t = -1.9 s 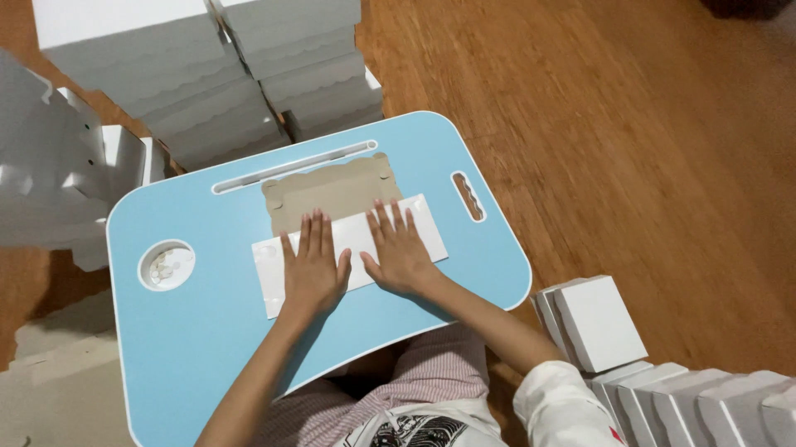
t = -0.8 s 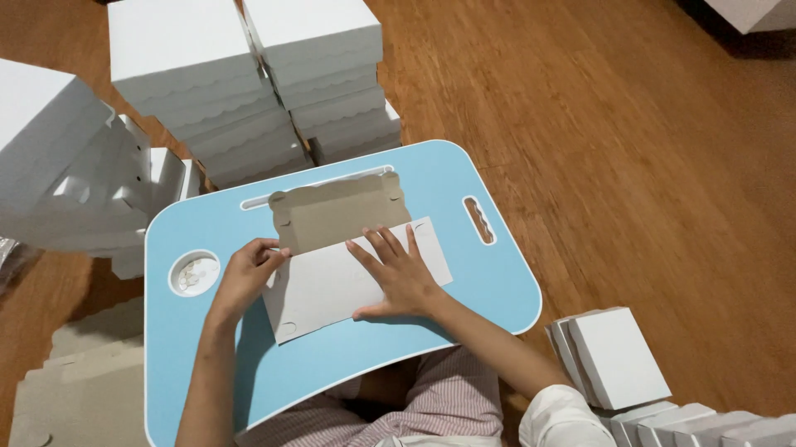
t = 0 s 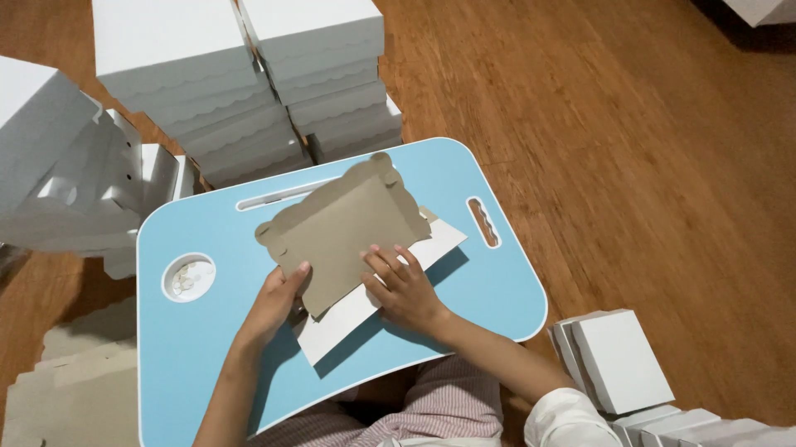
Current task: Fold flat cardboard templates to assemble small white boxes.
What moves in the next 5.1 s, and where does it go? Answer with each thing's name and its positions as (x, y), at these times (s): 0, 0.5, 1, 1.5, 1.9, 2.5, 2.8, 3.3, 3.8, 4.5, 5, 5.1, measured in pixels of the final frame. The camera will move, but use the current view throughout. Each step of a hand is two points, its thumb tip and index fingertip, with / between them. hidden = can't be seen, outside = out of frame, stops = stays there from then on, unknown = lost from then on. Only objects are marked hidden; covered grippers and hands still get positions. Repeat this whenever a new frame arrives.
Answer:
white and brown cardboard box template: (361, 258) (364, 259) (364, 262) (372, 262) (375, 266) (378, 270) (374, 267) (379, 267) (374, 272) (378, 273) (337, 262) (322, 272)
left hand: (303, 268)/(315, 271) (352, 294)/(344, 256) (359, 312)/(340, 267) (368, 309)/(358, 266) (353, 287)/(337, 256) (381, 272)/(351, 227) (360, 256)/(327, 225) (375, 252)/(368, 217) (333, 255)/(322, 229) (333, 257)/(335, 235) (242, 279)/(242, 255) (209, 293)/(205, 271)
right hand: (380, 294)/(360, 277) (350, 326)/(341, 274) (371, 268)/(370, 234) (340, 250)/(346, 203) (354, 236)/(364, 229) (360, 250)/(349, 223) (382, 227)/(381, 202) (367, 235)/(363, 208) (397, 241)/(394, 215) (365, 342)/(367, 336) (360, 360)/(336, 308) (365, 368)/(337, 316)

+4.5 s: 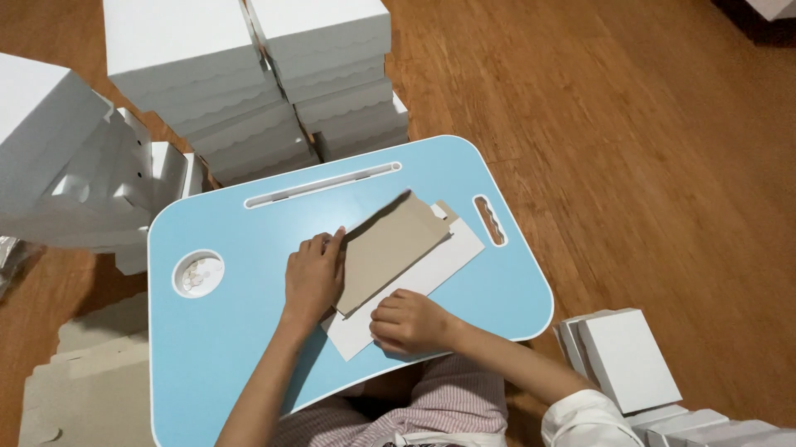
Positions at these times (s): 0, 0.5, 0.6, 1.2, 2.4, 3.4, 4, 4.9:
white and brown cardboard box template: (386, 271) (345, 259) (330, 269) (327, 271) (321, 295) (318, 291) (317, 291) (328, 288)
left hand: (341, 254)/(342, 232) (251, 276)/(251, 252) (219, 289)/(215, 267) (382, 382)/(373, 324) (414, 363)/(411, 319) (409, 305)/(393, 266) (412, 316)/(425, 292) (363, 348)/(373, 328)
right hand: (372, 339)/(374, 333) (368, 357)/(343, 305) (372, 365)/(345, 313) (440, 336)/(426, 313) (410, 274)/(388, 254) (416, 244)/(403, 230) (404, 254)/(397, 232) (385, 325)/(369, 278)

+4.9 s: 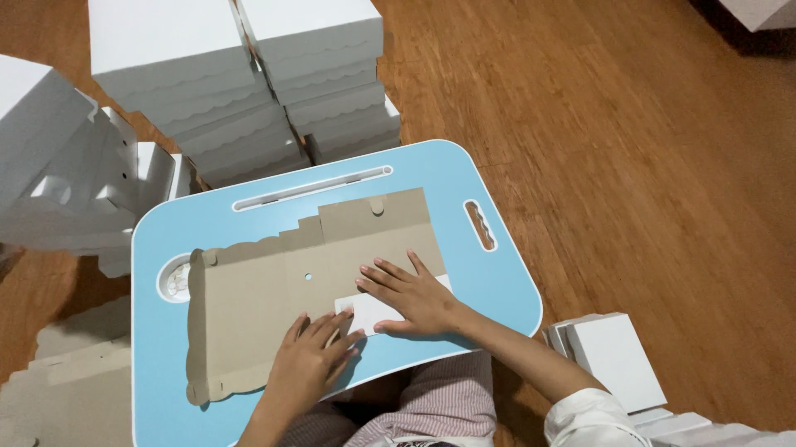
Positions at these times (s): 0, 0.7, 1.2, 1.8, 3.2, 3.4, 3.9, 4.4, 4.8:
white and brown cardboard box template: (316, 292) (316, 291) (327, 284) (334, 277) (341, 273) (343, 274) (366, 273) stops
left hand: (351, 352)/(361, 332) (353, 332)/(347, 290) (357, 327)/(343, 278) (343, 377)/(328, 298) (270, 298)/(254, 261) (270, 288)/(246, 254) (282, 225)/(221, 220) (316, 180)/(270, 174) (326, 175)/(291, 162)
right hand: (373, 328)/(357, 281) (373, 329)/(355, 287) (373, 337)/(344, 320) (358, 350)/(326, 329) (359, 352)/(325, 331) (357, 355)/(323, 331) (331, 348)/(320, 310) (348, 342)/(335, 307) (344, 333)/(333, 297)

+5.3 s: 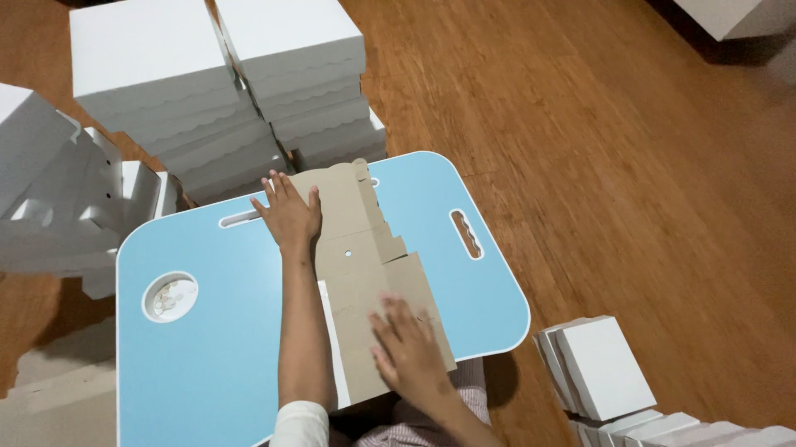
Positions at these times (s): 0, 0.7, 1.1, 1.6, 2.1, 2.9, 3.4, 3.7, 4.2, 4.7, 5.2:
left hand: (311, 187)/(280, 174) (313, 185)/(284, 172) (316, 186)/(287, 173) (320, 184)/(290, 170) (320, 185)/(293, 174) (322, 187)/(295, 175) (325, 189)/(299, 179) stops
right hand: (374, 348)/(369, 317) (353, 415)/(362, 352) (341, 372)/(355, 314) (349, 413)/(367, 342) (388, 340)/(419, 290) (358, 343)/(354, 310) (329, 308)/(352, 272) (336, 290)/(358, 257) (346, 358)/(368, 308) (338, 324)/(362, 283) (372, 266)/(409, 231)

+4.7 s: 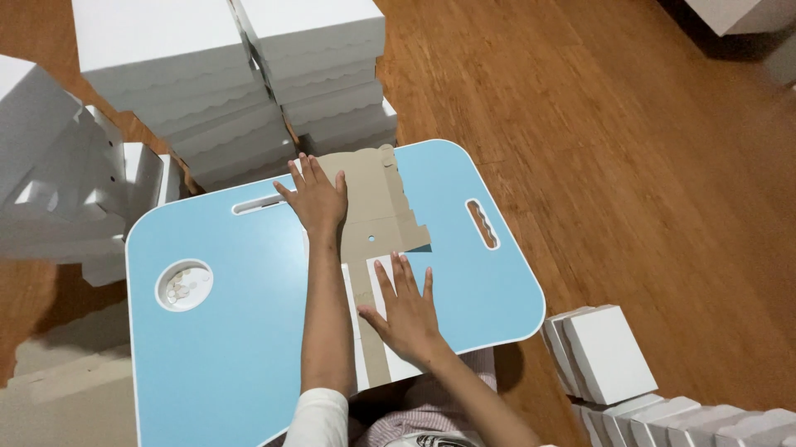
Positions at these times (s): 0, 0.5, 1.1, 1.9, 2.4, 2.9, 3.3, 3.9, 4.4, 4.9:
white and brown cardboard box template: (369, 262) (371, 262) (369, 262) (365, 268) (366, 269) (368, 268) (369, 271) (366, 281) stops
right hand: (356, 304)/(378, 264) (389, 248)/(426, 213) (346, 248)/(373, 219) (355, 252)/(392, 222) (351, 227)/(380, 197) (355, 189)/(376, 169) (347, 171)/(369, 151) (390, 153)/(385, 139) (373, 175)/(384, 141) (348, 182)/(363, 158)

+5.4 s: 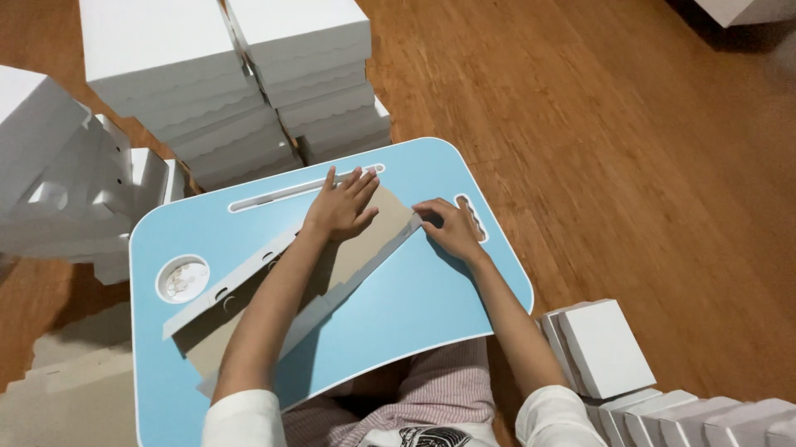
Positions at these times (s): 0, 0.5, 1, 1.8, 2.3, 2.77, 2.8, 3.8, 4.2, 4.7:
white and brown cardboard box template: (298, 283) (294, 283) (295, 283) (294, 284) (294, 282) (294, 285) (294, 285) (305, 277) (305, 281) (323, 264)
left hand: (382, 209)/(378, 180) (393, 242)/(396, 237) (389, 233)/(392, 236) (397, 229)/(397, 224) (398, 228)/(399, 225) (397, 230)/(402, 226) (398, 230)/(403, 226) (370, 279)/(372, 261) (348, 289)/(358, 275) (367, 256)/(383, 246)
right hand: (423, 223)/(411, 204) (414, 221)/(410, 214) (412, 231)/(405, 227) (406, 229)/(416, 238) (406, 227)/(412, 232) (407, 228)/(407, 229) (407, 227)/(407, 228) (418, 240)/(416, 239) (367, 286)/(368, 275) (339, 307)/(327, 301)

